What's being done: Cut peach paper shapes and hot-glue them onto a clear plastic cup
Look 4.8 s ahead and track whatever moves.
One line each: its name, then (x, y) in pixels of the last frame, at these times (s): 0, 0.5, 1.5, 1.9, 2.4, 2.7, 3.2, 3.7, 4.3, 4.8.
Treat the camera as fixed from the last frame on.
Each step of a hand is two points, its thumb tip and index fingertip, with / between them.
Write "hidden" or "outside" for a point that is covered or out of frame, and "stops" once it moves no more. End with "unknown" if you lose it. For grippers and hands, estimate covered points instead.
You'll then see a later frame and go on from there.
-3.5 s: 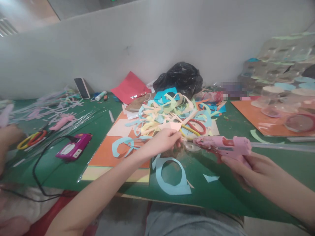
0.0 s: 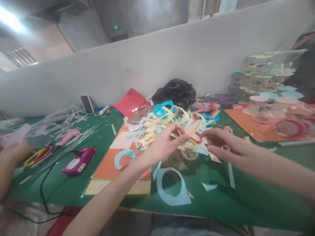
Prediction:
peach paper piece: (190, 130) (191, 132) (193, 136) (195, 138) (197, 137) (196, 137) (193, 142) (191, 148) (189, 150) (189, 150)
left hand: (190, 134)/(184, 136) (191, 134)/(189, 143) (199, 151)/(192, 138) (201, 151)/(195, 143) (202, 143)/(196, 144) (197, 140)/(193, 142) (185, 133)/(181, 143) (179, 143)/(172, 152) (179, 146)/(171, 153) (178, 147)/(172, 154)
right hand: (208, 145)/(202, 138) (192, 134)/(192, 144) (190, 137)/(198, 147) (191, 136)/(201, 149) (200, 128)/(208, 149) (197, 131)/(204, 144) (201, 135)/(207, 144) (200, 146)/(207, 150) (200, 148)/(207, 153) (201, 146)/(204, 150)

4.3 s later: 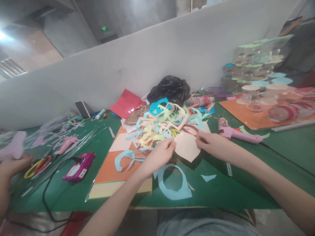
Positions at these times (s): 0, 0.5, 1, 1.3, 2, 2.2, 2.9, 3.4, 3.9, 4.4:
peach paper piece: (187, 146) (187, 145) (182, 151) (182, 150) (182, 151) (182, 151) (183, 152) (183, 151) (184, 148) (184, 140)
left hand: (176, 142)/(170, 150) (176, 143)/(170, 151) (173, 138)/(171, 147) (171, 137)/(172, 139) (171, 138)/(173, 139) (171, 137)/(172, 139) (176, 139)/(177, 140) (176, 139)/(178, 141) (183, 145)/(178, 140) (178, 143)/(175, 133)
right hand: (198, 142)/(204, 146) (198, 140)/(202, 144) (180, 164)/(175, 142) (179, 165)/(175, 142) (179, 163)/(175, 142) (179, 163)/(175, 143) (178, 164)/(175, 143) (178, 164)/(174, 143) (182, 149)/(177, 131) (185, 137)/(184, 128)

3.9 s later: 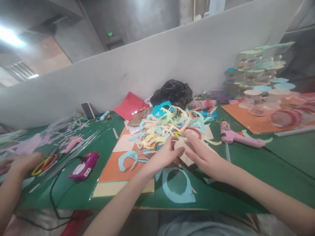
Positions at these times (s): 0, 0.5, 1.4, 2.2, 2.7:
peach paper piece: (187, 150) (186, 142) (182, 138) (170, 129) (167, 129)
left hand: (185, 147)/(180, 142) (181, 145)/(177, 135) (178, 136)/(178, 130) (168, 127)/(166, 123) (166, 128)/(164, 124)
right hand: (185, 150)/(180, 134) (188, 139)/(186, 130) (181, 133)/(181, 129) (189, 127)/(189, 132) (190, 134)/(192, 136)

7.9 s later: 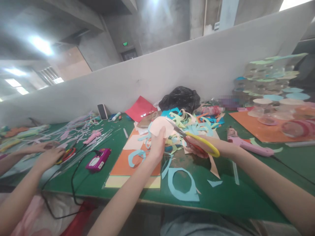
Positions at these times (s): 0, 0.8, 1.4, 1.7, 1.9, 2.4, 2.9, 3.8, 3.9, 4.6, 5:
left hand: (165, 126)/(162, 120) (167, 126)/(163, 120) (171, 128)/(168, 122) (169, 127)/(166, 120) (172, 128)/(167, 119) (169, 128)/(172, 125) (171, 128)/(171, 126) (169, 127)/(169, 124) (168, 127)/(169, 126) (171, 128)/(172, 129) (165, 126)/(164, 125)
right hand: (186, 138)/(198, 152) (185, 139)/(194, 149) (185, 137)/(194, 154) (185, 135)/(192, 151) (185, 135)/(190, 148) (187, 138)/(197, 146) (186, 134)/(192, 147) (185, 139)/(197, 147) (184, 138)/(196, 147) stops

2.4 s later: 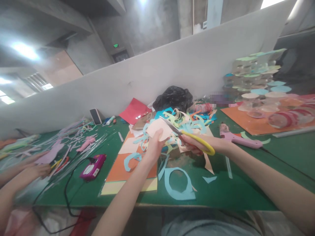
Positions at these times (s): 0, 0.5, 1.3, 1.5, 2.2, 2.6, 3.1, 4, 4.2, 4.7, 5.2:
peach paper piece: (159, 129) (160, 127) (158, 127) stops
left hand: (163, 129)/(165, 126) (165, 129)/(165, 127) (163, 128)/(162, 125) (162, 128)/(162, 126) (164, 129)/(165, 129) (159, 127)/(157, 127) (159, 127)/(158, 128) (161, 128)/(160, 129) (161, 128)/(161, 127) (161, 129)/(162, 129) (165, 128)/(163, 130)

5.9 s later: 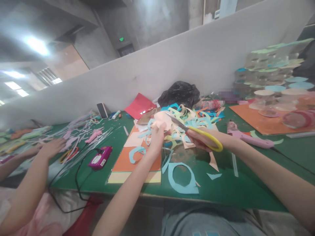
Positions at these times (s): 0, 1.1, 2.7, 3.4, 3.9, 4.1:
right hand: (186, 132)/(199, 145) (184, 132)/(193, 143) (185, 132)/(193, 145) (183, 133)/(197, 146) (183, 134)/(194, 145) (182, 131)/(193, 141)

